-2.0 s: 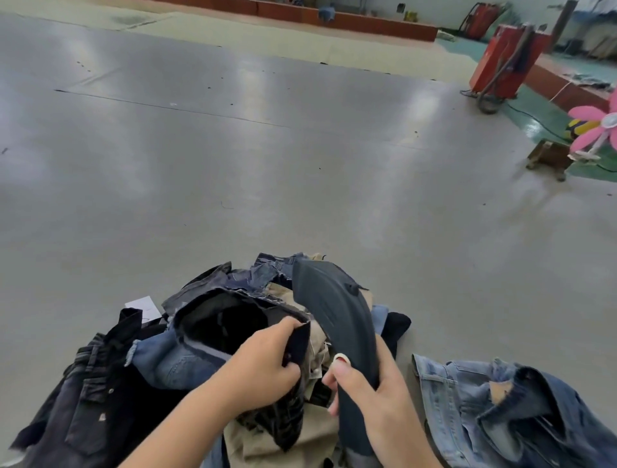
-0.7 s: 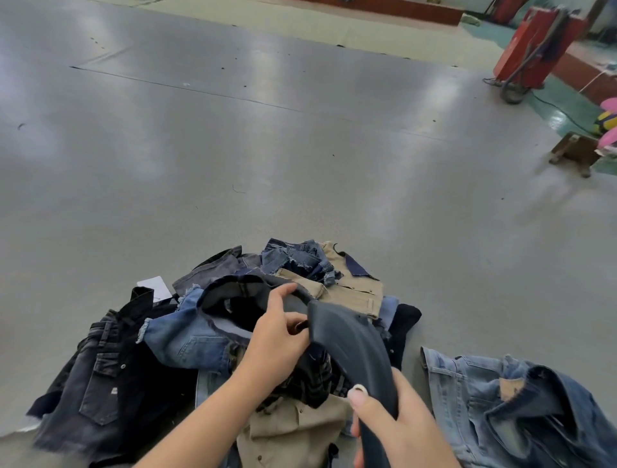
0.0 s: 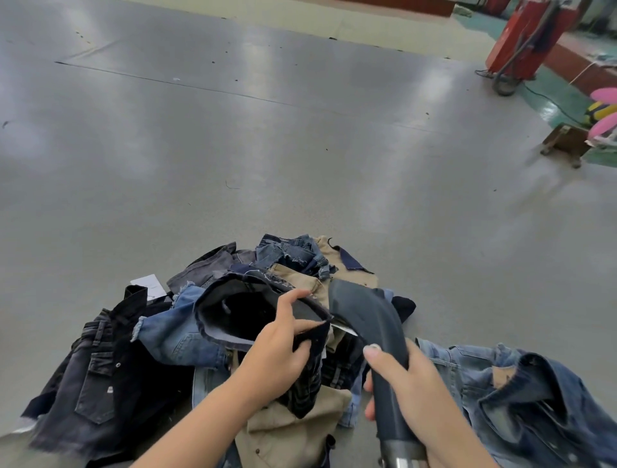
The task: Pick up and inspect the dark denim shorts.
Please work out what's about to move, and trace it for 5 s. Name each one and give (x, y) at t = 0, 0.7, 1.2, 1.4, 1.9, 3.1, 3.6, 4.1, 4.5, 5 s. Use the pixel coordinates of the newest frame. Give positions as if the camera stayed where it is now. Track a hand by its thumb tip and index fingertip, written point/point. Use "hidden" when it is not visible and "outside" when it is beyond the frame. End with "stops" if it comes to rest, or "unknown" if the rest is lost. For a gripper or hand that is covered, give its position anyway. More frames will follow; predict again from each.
dark denim shorts: (258, 317) (261, 317) (264, 323) (262, 323) (263, 329) (276, 345) (279, 349) (282, 353) (285, 360) (284, 364)
dark gray suction nozzle with hose: (381, 330) (360, 354) (370, 345) (377, 348) (367, 362) (378, 328) (377, 324) (376, 325) (356, 325) (359, 326)
left hand: (308, 338)/(312, 294) (318, 357)/(327, 322) (318, 364)/(317, 312) (318, 363)/(311, 309) (326, 366)/(322, 314) (331, 407)/(320, 327) (332, 413)/(329, 335) (333, 427)/(336, 344) (343, 443)/(351, 359) (346, 450)/(362, 363)
right hand: (362, 347)/(366, 348) (342, 371)/(346, 366) (353, 360)/(358, 359) (360, 365)/(364, 364) (351, 379)/(356, 374) (361, 342)/(368, 341) (361, 338)/(368, 338) (358, 340)/(366, 337) (340, 341)/(347, 336) (344, 341)/(351, 338)

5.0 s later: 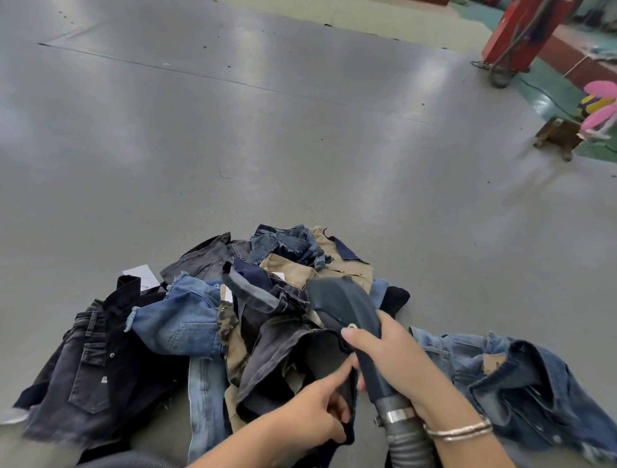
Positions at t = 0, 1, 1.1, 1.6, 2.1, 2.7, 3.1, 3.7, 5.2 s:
dark denim shorts: (281, 352) (266, 337) (266, 335) (256, 318) (231, 314) (234, 321) (287, 343) (295, 348) (292, 285)
dark gray suction nozzle with hose: (357, 314) (378, 341) (389, 326) (381, 336) (360, 348) (374, 322) (388, 327) (398, 329) (404, 295)
left hand: (343, 435)/(359, 351) (332, 370)/(307, 301) (327, 366)/(306, 303) (301, 324)/(309, 325) (286, 298)/(296, 286) (292, 302)/(283, 278) (297, 310)/(316, 289) (317, 305)/(314, 301) (334, 302)/(308, 300)
right hand: (342, 328)/(349, 326) (362, 354)/(373, 355) (372, 343)/(381, 342) (363, 352)/(373, 351) (344, 374)/(341, 356) (354, 342)/(359, 344) (372, 352)/(374, 346) (375, 356)/(387, 346) (381, 313)/(387, 311)

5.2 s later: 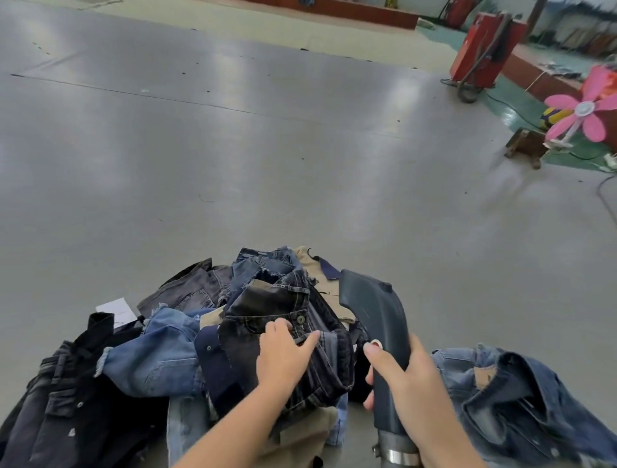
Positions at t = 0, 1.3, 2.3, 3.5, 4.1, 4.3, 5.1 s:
dark denim shorts: (275, 314) (282, 349) (283, 362) (264, 367) (262, 373) (286, 368) (277, 375)
dark gray suction nozzle with hose: (386, 323) (379, 337) (363, 337) (403, 323) (413, 325) (415, 325) (371, 345)
left hand: (318, 329)/(292, 328) (245, 304)/(261, 311) (258, 311)/(276, 312) (229, 367)/(215, 320) (305, 331)/(274, 325) (309, 282)/(287, 309) (274, 317)/(276, 328)
right hand: (364, 344)/(369, 342) (356, 370)/(362, 348) (342, 367)/(345, 360) (378, 355)/(382, 348) (387, 349)/(393, 345) (389, 350)/(395, 344) (349, 370)/(354, 359)

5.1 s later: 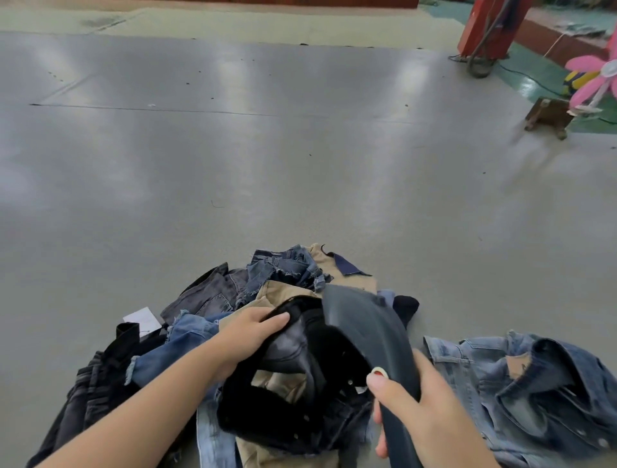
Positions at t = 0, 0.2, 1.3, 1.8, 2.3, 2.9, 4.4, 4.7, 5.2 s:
dark denim shorts: (294, 376) (286, 379) (294, 410) (316, 383) (278, 351) (257, 351) (301, 394) (285, 409) (281, 381)
dark gray suction nozzle with hose: (384, 343) (361, 371) (358, 364) (418, 316) (425, 315) (409, 321) (400, 299) (449, 268) (430, 276)
left hand: (287, 318)/(289, 329) (270, 333)/(286, 325) (280, 354)/(310, 341) (278, 345)/(301, 321) (244, 330)/(246, 312) (299, 345)/(301, 324) (314, 377)/(304, 366) (269, 328)/(301, 332) (253, 370)/(274, 342)
right hand: (362, 370)/(367, 358) (349, 414)/(339, 376) (333, 393)/(346, 392) (399, 325)/(402, 342) (400, 337)/(401, 340) (387, 346)/(391, 349) (378, 320)/(378, 318) (428, 286)/(427, 296) (411, 294)/(411, 293)

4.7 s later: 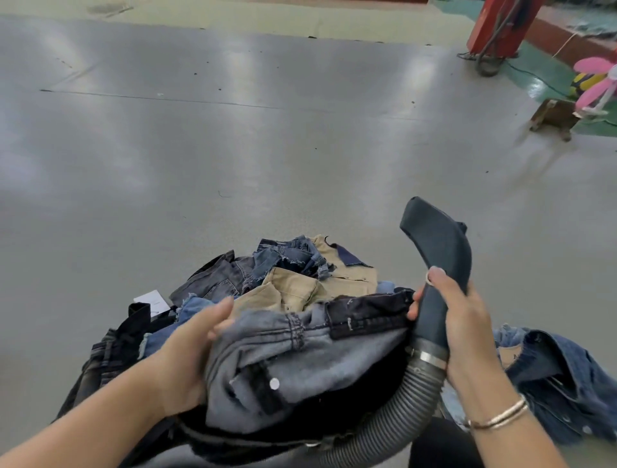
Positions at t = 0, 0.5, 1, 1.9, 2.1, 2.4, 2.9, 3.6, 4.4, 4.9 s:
dark denim shorts: (294, 371) (292, 345) (251, 285) (291, 350) (293, 352) (308, 345) (294, 331) (268, 310) (291, 332) (285, 331)
dark gray suction nozzle with hose: (446, 253) (428, 259) (353, 331) (367, 336) (365, 341) (405, 304) (386, 314) (360, 357) (374, 320) (357, 355)
left hand: (283, 297)/(310, 305) (268, 334)/(286, 313) (261, 312)/(268, 277) (273, 292)/(294, 295) (276, 300)/(294, 302) (294, 322)/(311, 323) (297, 335)/(317, 329) (294, 349)/(306, 321) (303, 365)/(323, 347) (269, 305)/(292, 311)
right hand: (426, 269)/(425, 279) (410, 275)/(411, 274) (338, 365)/(343, 318) (351, 374)/(355, 341) (350, 371)/(351, 345) (386, 323)/(392, 318) (372, 336)/(376, 327) (344, 384)/(347, 364) (359, 335)/(362, 334) (350, 396)/(342, 363)

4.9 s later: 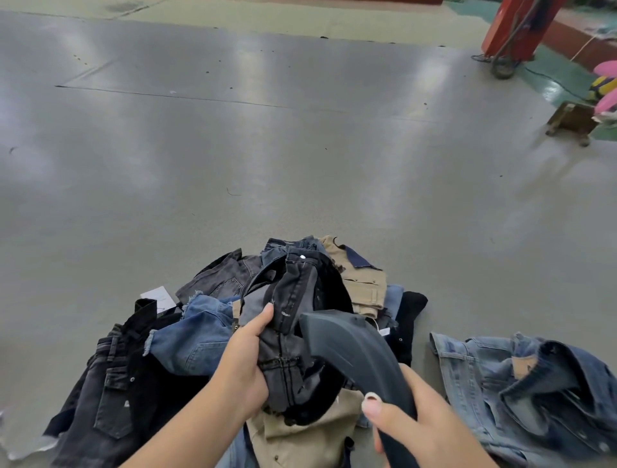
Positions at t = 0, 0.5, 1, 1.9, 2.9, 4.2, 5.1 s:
dark denim shorts: (294, 333) (312, 352) (301, 346) (281, 317) (298, 326) (283, 339) (307, 341)
dark gray suction nozzle with hose: (371, 362) (384, 348) (373, 353) (397, 351) (400, 337) (384, 315) (386, 301)
left hand: (279, 305)/(301, 313) (290, 316)/(316, 322) (291, 321)/(302, 312) (296, 332)/(283, 353) (267, 374)/(273, 381) (323, 332)/(299, 298) (258, 304)/(293, 301)
right hand: (364, 405)/(355, 369) (368, 382)/(365, 358) (356, 382)/(355, 370) (383, 372)/(382, 357) (382, 349)/(387, 351) (364, 332)/(371, 327) (367, 325)/(370, 313)

